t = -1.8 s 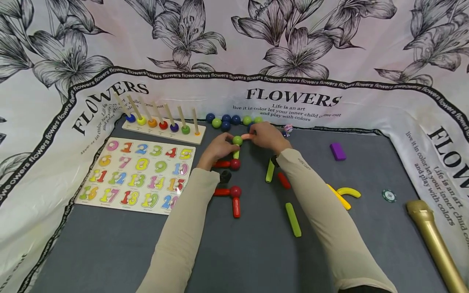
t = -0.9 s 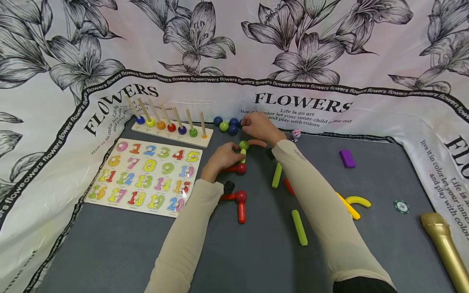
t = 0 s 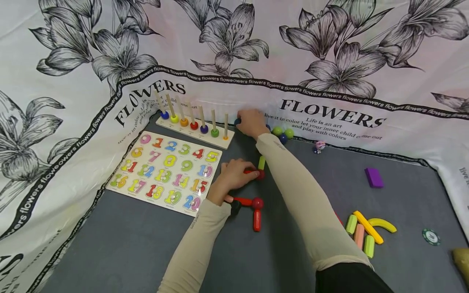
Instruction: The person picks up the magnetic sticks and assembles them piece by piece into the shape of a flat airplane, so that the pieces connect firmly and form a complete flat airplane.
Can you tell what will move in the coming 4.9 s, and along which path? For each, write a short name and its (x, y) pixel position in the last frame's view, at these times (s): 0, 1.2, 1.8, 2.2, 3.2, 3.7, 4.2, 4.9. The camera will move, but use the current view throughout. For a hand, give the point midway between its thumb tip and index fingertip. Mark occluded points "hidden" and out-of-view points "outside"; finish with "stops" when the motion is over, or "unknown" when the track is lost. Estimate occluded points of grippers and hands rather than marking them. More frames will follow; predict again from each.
blue magnetic ball: (238, 121) (298, 154) (293, 155) (292, 157) (293, 156) (292, 152) stops
long lime green magnetic stick: (299, 184) (299, 184) (299, 184) (299, 184) (294, 174) (290, 172) stops
left hand: (260, 171) (281, 148) (281, 148) (276, 148) (288, 154) (272, 156) (267, 169) (263, 173)
right hand: (242, 121) (300, 155) (295, 156) (300, 156) (298, 170) (293, 169) (282, 143) (246, 129)

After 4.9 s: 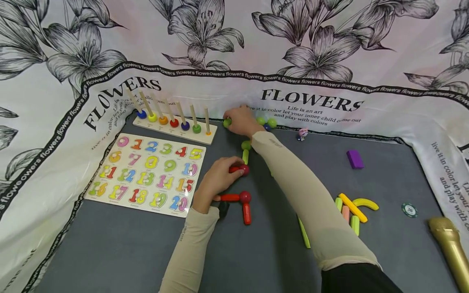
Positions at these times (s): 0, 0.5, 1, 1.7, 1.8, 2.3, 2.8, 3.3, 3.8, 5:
green magnetic ball: (227, 123) (244, 119) (288, 149) (284, 175) (282, 176) (278, 177) (277, 177) (277, 177) hidden (274, 170)
short red magnetic stick: (304, 186) (304, 186) (304, 186) (304, 186) (303, 186) (301, 182) (299, 179) (296, 168) (260, 170) (259, 169)
left hand: (247, 167) (250, 166) (270, 155) (281, 160) (282, 160) (281, 162) (268, 156) (254, 167) stops
right hand: (229, 122) (246, 120) (290, 150) (287, 176) (284, 177) (281, 178) (288, 176) (295, 171) (264, 171) (272, 171)

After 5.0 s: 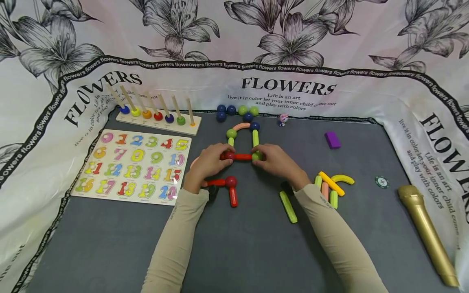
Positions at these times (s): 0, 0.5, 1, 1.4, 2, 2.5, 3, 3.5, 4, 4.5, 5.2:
blue magnetic ball: (221, 116) (221, 116) (221, 116) (221, 116) (221, 116) (221, 116) (226, 112) (254, 145) (240, 209) (231, 216) (231, 216)
left hand: (238, 156) (236, 155) (227, 170) (232, 181) (236, 186) stops
right hand: (255, 158) (256, 158) (268, 162) (282, 171) (248, 124) (223, 116) (226, 116) (256, 144) (245, 208) (236, 215) (231, 125)

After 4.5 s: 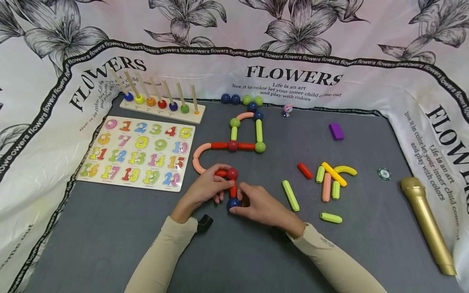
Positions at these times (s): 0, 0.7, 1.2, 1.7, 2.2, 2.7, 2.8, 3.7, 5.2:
blue magnetic ball: (226, 98) (226, 98) (223, 100) (224, 97) (245, 121) (267, 156) (270, 160) stops
yellow curved magnetic stick: (346, 169) (346, 169) (346, 169) (346, 169) (346, 169) (346, 169) (346, 169) (335, 173) (328, 168)
left hand: (237, 175) (236, 176) (235, 176) (234, 176) (237, 175) (237, 175) (237, 176) (238, 176) (236, 187)
right hand: (239, 204) (235, 116) (225, 100) (225, 99) (246, 122) (269, 156) (271, 160) (320, 168) (327, 172)

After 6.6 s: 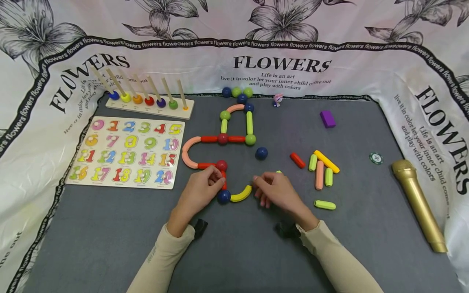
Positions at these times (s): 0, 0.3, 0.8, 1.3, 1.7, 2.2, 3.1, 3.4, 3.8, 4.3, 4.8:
blue magnetic ball: (262, 153) (261, 153) (255, 173) (257, 189) (258, 191) (258, 191) (258, 199) (258, 201) stops
yellow curved magnetic stick: (242, 195) (244, 194) (246, 196) (246, 201) (245, 201) (245, 201) (245, 206) (245, 208) (245, 207) hidden hidden
long lime green magnetic stick: (278, 173) (278, 173) (278, 173) (278, 173) (278, 173) (278, 173) (255, 178) (256, 180) stops
left hand: (227, 180) (240, 189) (247, 199) (247, 202) (246, 200) (247, 200) (248, 207) (247, 209) (250, 207) (266, 199) (262, 200)
right hand: (257, 183) (266, 153) (257, 173) (260, 188) (289, 177) (296, 180) (258, 179) (260, 181) (265, 172) (255, 102) (240, 96)

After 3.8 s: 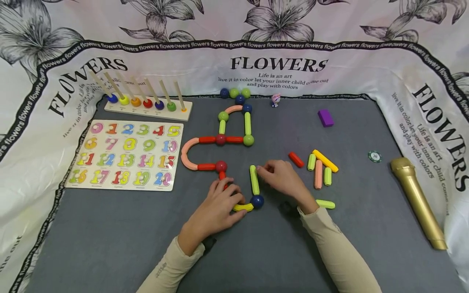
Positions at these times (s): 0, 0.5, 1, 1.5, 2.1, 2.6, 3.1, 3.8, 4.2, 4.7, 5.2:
blue magnetic ball: (256, 201) (256, 201) (256, 201) (256, 201) (256, 201) (256, 201) (256, 201) (256, 201) (256, 201) (252, 214) (255, 211)
yellow curved magnetic stick: (244, 208) hidden hidden hidden hidden (238, 210) stops
long lime green magnetic stick: (254, 180) (254, 180) (254, 180) (254, 180) (254, 180) (254, 180) (254, 180) (254, 180) (254, 183) (249, 191) (250, 189)
blue magnetic ball: (240, 99) (240, 99) (235, 97) (248, 118) (256, 161) (256, 163) (256, 163) (256, 163) (256, 163) (249, 168) (249, 167)
short red magnetic stick: (296, 160) (296, 160) (296, 160) (296, 160) (296, 160) (293, 157) (290, 155) (231, 168) stops
left hand: (248, 208) (265, 199) (261, 200) (263, 201) (264, 203) (236, 174) (227, 164) stops
right hand: (263, 172) (252, 102) (238, 97) (251, 117) (259, 158) (288, 151) (292, 159) (236, 169) (256, 162) (246, 169) (247, 166)

